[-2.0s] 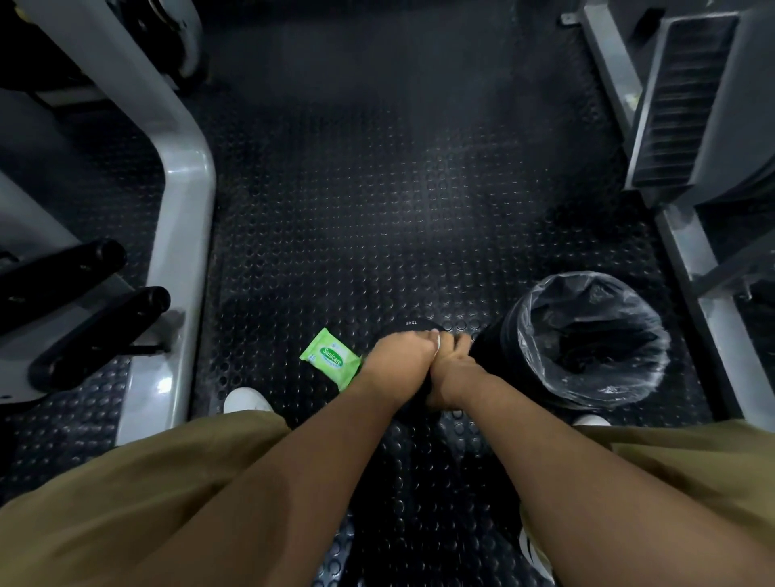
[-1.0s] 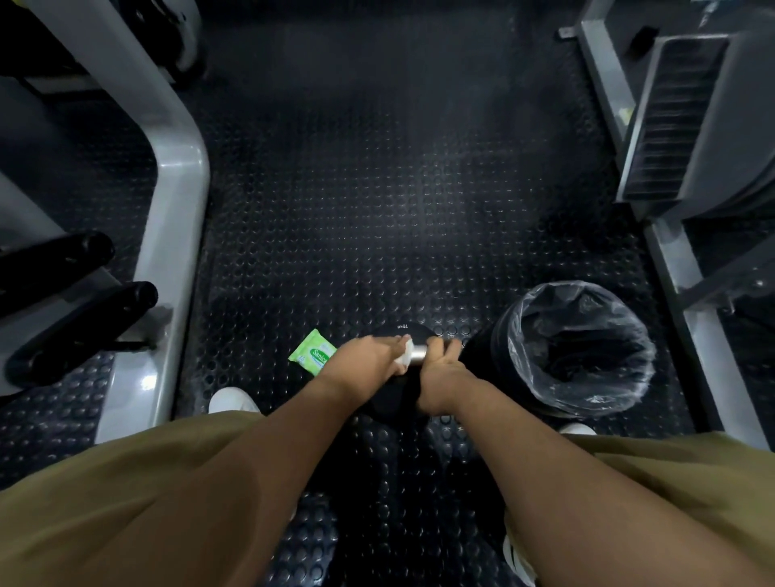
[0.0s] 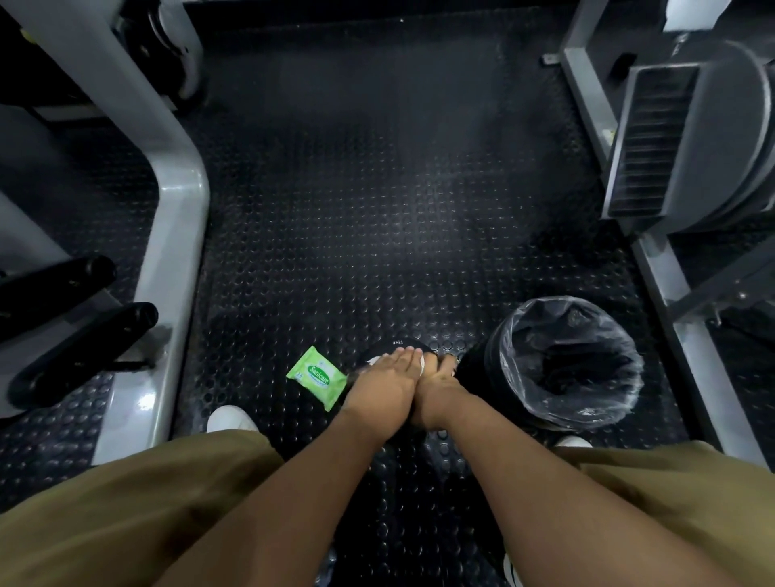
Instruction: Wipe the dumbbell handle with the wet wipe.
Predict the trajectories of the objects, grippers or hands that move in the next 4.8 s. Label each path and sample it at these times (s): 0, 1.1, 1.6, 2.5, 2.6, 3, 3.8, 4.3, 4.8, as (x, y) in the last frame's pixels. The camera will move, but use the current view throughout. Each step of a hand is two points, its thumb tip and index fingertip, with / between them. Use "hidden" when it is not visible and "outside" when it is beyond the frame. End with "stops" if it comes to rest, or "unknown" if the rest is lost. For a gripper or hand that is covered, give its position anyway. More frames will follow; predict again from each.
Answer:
white wet wipe: (412, 359) (418, 353) (421, 351) (398, 354) (418, 354) (392, 351) (420, 353) (412, 369) (398, 355)
left hand: (407, 371)/(419, 335) (423, 359)/(416, 383) (430, 353)/(418, 382) (400, 351)/(392, 379) (421, 353)/(414, 381) (392, 349)/(379, 379) (425, 350)/(412, 381) (417, 349)/(401, 383) (402, 353)/(390, 375)
right hand: (409, 421)/(418, 351) (423, 414)/(419, 360) (420, 421)/(422, 364) (421, 426)/(424, 365) (423, 423)/(424, 362) (424, 424)/(426, 365) (420, 420)/(433, 353) (423, 425)/(427, 361) (421, 425)/(425, 365)

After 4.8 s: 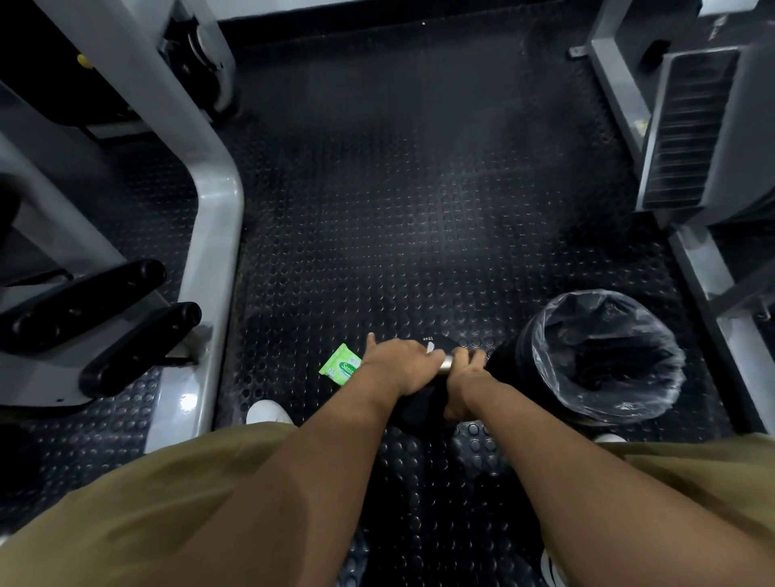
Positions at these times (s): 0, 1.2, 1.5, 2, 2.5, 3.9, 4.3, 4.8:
white wet wipe: (430, 349) (456, 345) (424, 346) (444, 347) (453, 350) (442, 369) (443, 367) (443, 350)
left hand: (435, 346)/(422, 368) (466, 346)/(450, 373) (432, 350)/(414, 370) (452, 348)/(440, 369) (462, 348)/(455, 366) (447, 338)/(442, 371) (449, 338)/(439, 369) (447, 345)/(432, 372)
right hand: (454, 418)/(456, 360) (452, 409)/(460, 352) (455, 419)/(457, 360) (454, 415)/(453, 357) (454, 401)/(448, 353) (454, 420)/(456, 361) (457, 419)/(456, 362) (459, 416)/(458, 361)

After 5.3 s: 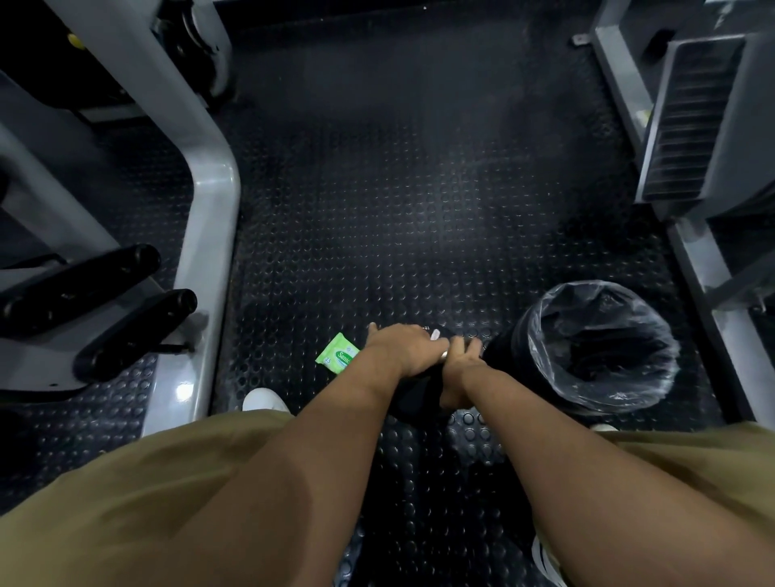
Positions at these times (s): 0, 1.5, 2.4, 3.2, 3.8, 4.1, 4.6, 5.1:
white wet wipe: (435, 335) (386, 375) (404, 353) (416, 356) (410, 355) (424, 354) (421, 356) (416, 359)
left hand: (442, 337)/(427, 355) (378, 383)/(397, 387) (382, 322)/(420, 337) (372, 314)/(412, 350) (366, 305)/(414, 337) (386, 301)/(434, 352) (382, 310)/(427, 352) (377, 316)/(415, 354)

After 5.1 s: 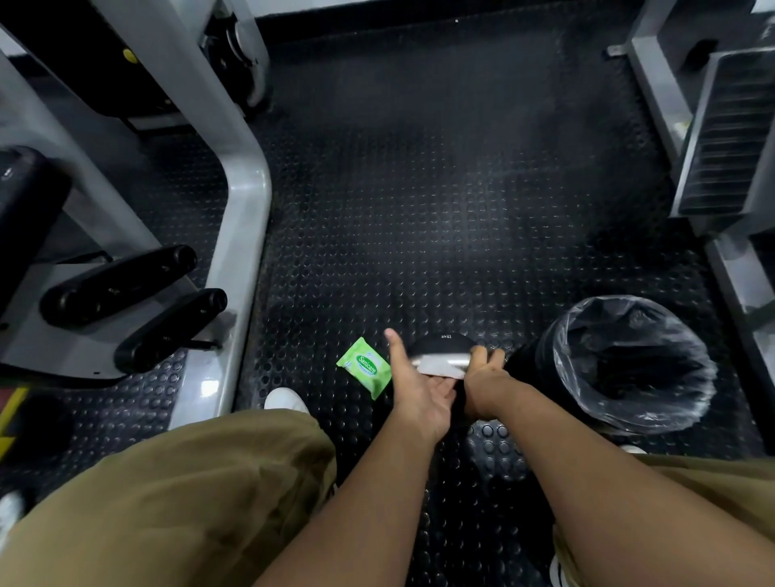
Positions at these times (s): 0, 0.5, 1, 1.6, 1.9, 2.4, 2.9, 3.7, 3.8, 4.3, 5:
white wet wipe: (438, 367) (437, 366) (437, 361) (433, 360) (432, 363) (422, 362) (425, 361) (448, 379) (447, 378) (438, 378) (432, 375)
left hand: (402, 322)/(437, 362) (400, 321)/(439, 354) (401, 310)/(435, 354) (406, 313)/(446, 350) (399, 320)/(431, 354) (387, 323)/(428, 348) (393, 318)/(429, 351) (436, 380)/(450, 385) (440, 378)/(439, 392) (420, 364)/(424, 345) (406, 366)/(412, 359)
right hand: (472, 412)/(477, 359) (472, 413)/(475, 359) (473, 412)/(477, 355) (473, 414)/(477, 357) (474, 415)/(476, 355) (477, 411)/(476, 358) (476, 411)/(477, 355) (457, 378)/(437, 381) (449, 386)/(437, 384) (444, 386)/(436, 371) (434, 400)/(425, 370)

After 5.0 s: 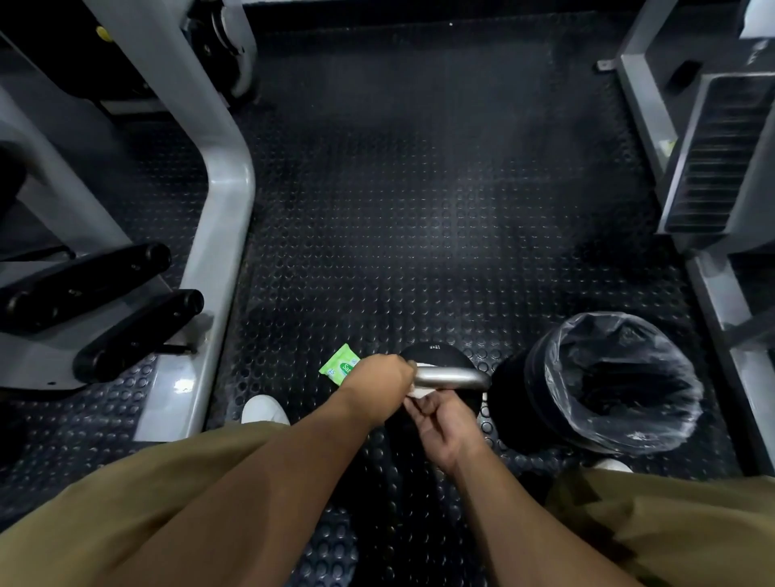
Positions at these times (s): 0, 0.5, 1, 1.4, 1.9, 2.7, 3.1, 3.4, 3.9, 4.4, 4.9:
white wet wipe: (421, 390) (421, 393) (429, 393) (433, 391) (436, 392) (441, 385) (455, 392) (434, 391) (445, 394) (458, 393) (455, 392)
left hand: (394, 380)/(401, 371) (391, 372)/(400, 369) (394, 372)/(401, 369) (403, 391)/(401, 352) (396, 399)/(404, 355) (400, 381)/(407, 361) (412, 383)/(410, 367) (412, 377)/(418, 361) (410, 378)/(411, 374) (406, 372)/(410, 365) (408, 374)/(413, 360)
right hand: (422, 416)/(414, 384) (422, 412)/(414, 385) (438, 406)/(430, 388) (429, 406)/(431, 399) (446, 395)/(447, 392) (465, 380)/(444, 371) (475, 385)/(455, 374) (460, 386)/(433, 381) (467, 384)/(445, 376) (478, 381)/(457, 373) (468, 382)/(450, 375)

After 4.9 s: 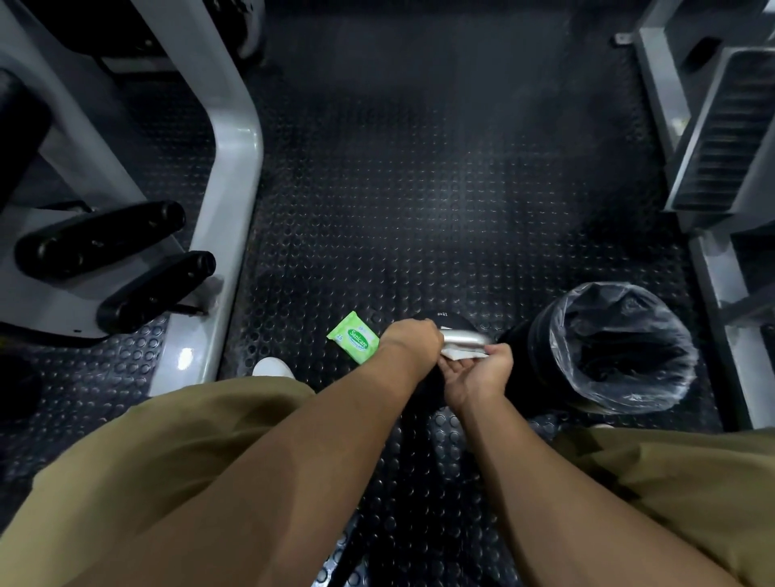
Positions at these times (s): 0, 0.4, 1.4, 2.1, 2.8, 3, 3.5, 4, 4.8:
white wet wipe: (464, 352) (469, 354) (494, 373) (477, 328) (483, 333) (487, 330) (489, 329) (489, 330) (481, 332)
left hand: (419, 334)/(423, 322) (419, 331)/(419, 326) (423, 339)/(423, 328) (453, 354)/(438, 334) (450, 350)/(447, 331) (461, 352)/(445, 334) (461, 353)/(445, 332) (461, 351)/(447, 333) (450, 351)/(447, 334)
right hand: (477, 343)/(459, 337) (485, 345)/(468, 339) (504, 372)/(495, 373) (480, 334)/(483, 321) (469, 341)/(477, 318) (496, 334)/(481, 327) (490, 331)/(479, 339) (492, 332)/(476, 341) (472, 341)/(481, 317)

